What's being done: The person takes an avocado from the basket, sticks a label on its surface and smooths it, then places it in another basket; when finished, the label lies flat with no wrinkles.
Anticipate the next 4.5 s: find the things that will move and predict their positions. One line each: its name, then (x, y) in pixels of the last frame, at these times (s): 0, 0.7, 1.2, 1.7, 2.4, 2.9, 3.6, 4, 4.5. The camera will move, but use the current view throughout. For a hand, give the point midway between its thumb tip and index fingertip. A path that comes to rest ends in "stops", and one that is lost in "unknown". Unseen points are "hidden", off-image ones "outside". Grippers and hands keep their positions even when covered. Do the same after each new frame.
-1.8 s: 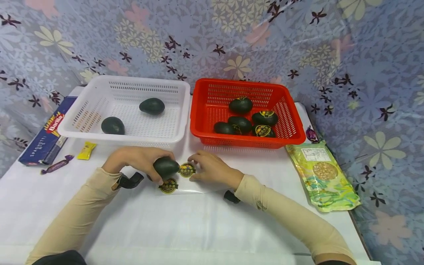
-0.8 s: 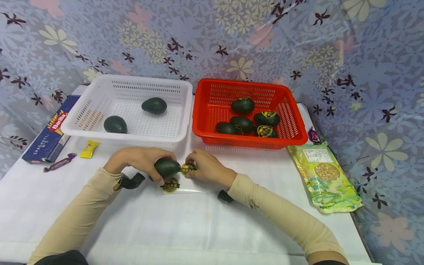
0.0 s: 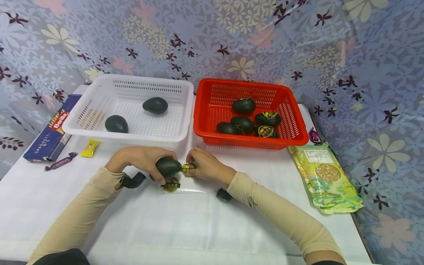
dark green avocado: (168, 167) (168, 167) (168, 166) (168, 166) (168, 166) (168, 167) (175, 157) (181, 146) (189, 142)
round black and gold label: (189, 169) (189, 168) (189, 168) (189, 169) (193, 170) (194, 162) (202, 148) stops
left hand: (175, 175) (175, 175) (175, 175) (175, 175) (176, 175) (175, 174) (189, 158) (195, 146) (201, 146)
right hand: (193, 169) (193, 169) (192, 170) (193, 171) (198, 170) (199, 160) (204, 141) (207, 137) (207, 138)

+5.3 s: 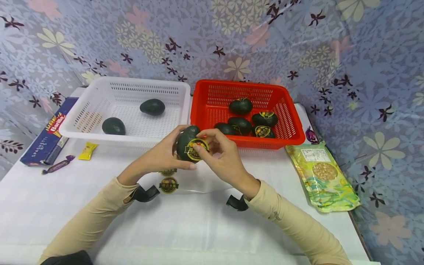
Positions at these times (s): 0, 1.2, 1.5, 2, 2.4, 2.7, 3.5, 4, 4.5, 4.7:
dark green avocado: (188, 144) (189, 148) (189, 149) (189, 146) (190, 144) (192, 131) (204, 130) (223, 103) (230, 99) (227, 99)
round black and gold label: (197, 149) (192, 153) (190, 152) (191, 148) (191, 146) (196, 133) (210, 131) (227, 103) (231, 95) (227, 96)
left hand: (202, 146) (202, 144) (200, 144) (201, 140) (200, 133) (199, 123) (208, 123) (187, 91) (164, 62) (160, 65)
right hand: (202, 143) (206, 145) (207, 145) (208, 143) (208, 141) (205, 136) (209, 131) (224, 106) (233, 99) (231, 101)

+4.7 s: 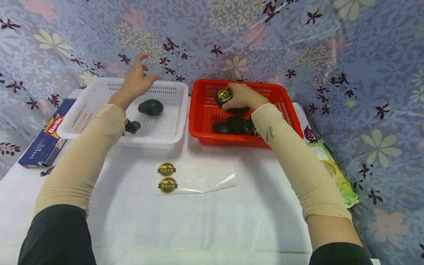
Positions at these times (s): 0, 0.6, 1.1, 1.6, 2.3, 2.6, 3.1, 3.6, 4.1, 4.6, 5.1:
dark green avocado: (225, 99) (219, 109) (216, 113) (219, 111) stops
dark green avocado: hidden hidden hidden hidden (130, 128) (129, 124) (136, 126) (152, 137) (159, 167) (156, 171) (168, 183)
round black and gold label: (225, 96) (218, 106) (217, 110) (221, 107) (222, 107) stops
round black and gold label: (167, 169) (167, 169) (167, 169) (167, 169) (167, 169) (167, 169) (167, 169) (167, 169) (167, 169) (172, 167) (184, 164)
round black and gold label: (168, 185) (168, 185) (168, 185) (168, 185) (168, 185) (168, 185) (168, 185) (168, 185) (168, 185) (172, 183) (186, 179)
clear label backing sheet: (196, 177) (196, 177) (196, 177) (196, 177) (196, 177) (196, 177) (196, 177) (196, 177) (195, 180) (201, 179) (213, 175)
left hand: (158, 66) (149, 102) (137, 125) unknown
right hand: (229, 100) (223, 110) (222, 113) (224, 111) (220, 107) (212, 108) (199, 158) (185, 167) (174, 168) (182, 169) (195, 165)

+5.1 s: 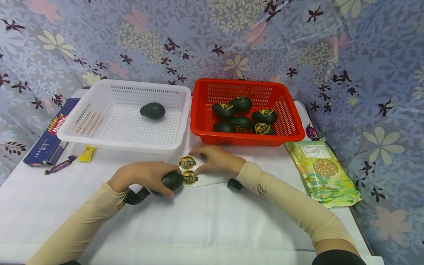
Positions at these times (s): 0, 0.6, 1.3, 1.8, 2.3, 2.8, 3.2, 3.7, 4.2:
dark green avocado: (170, 182) (174, 183) (174, 184) (180, 190) (179, 190) (179, 190) (175, 183) (174, 149) (183, 142)
round black and gold label: (187, 163) (187, 163) (187, 163) (191, 164) (194, 164) (193, 157) (193, 157) (203, 145) (194, 144)
left hand: (182, 187) (184, 190) (183, 190) (189, 195) (189, 195) (189, 195) (189, 188) (192, 144) (197, 142)
right hand: (197, 164) (194, 165) (196, 163) (197, 162) (201, 160) (201, 155) (204, 154) (209, 135) (202, 133)

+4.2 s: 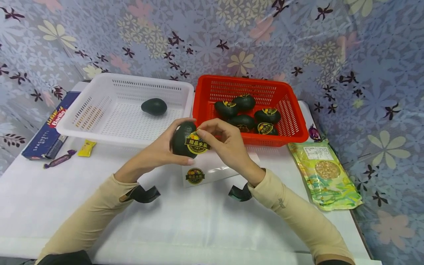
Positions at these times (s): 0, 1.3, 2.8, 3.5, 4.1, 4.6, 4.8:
dark green avocado: (185, 141) (187, 142) (205, 111) (246, 91) (247, 104) (249, 112) (248, 113)
round black and gold label: (197, 143) (191, 143) (214, 115) (244, 90) (247, 102) (247, 112) (247, 112)
left hand: (200, 141) (199, 132) (212, 101) (171, 65) (168, 98) (164, 111) (165, 113)
right hand: (205, 132) (201, 131) (211, 117) (250, 94) (255, 106) (255, 112) (254, 112)

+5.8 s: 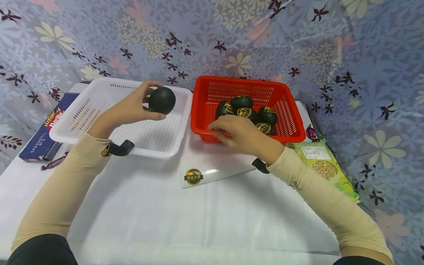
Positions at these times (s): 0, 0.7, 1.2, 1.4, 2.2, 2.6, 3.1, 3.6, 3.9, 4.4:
dark green avocado: (162, 101) (164, 152) (164, 158) (165, 153) (167, 169) (176, 154) (184, 141) (177, 174) (175, 179) (174, 182)
white plastic basket: (127, 116) (127, 116) (127, 116) (127, 116) (127, 116) (129, 111) (129, 107) stops
left hand: (170, 103) (175, 154) (174, 160) (176, 157) (179, 172) (187, 158) (194, 145) (183, 178) (181, 183) (180, 185)
right hand: (217, 134) (197, 180) (198, 179) (198, 178) (198, 178) (198, 178) (197, 177) (199, 178) stops

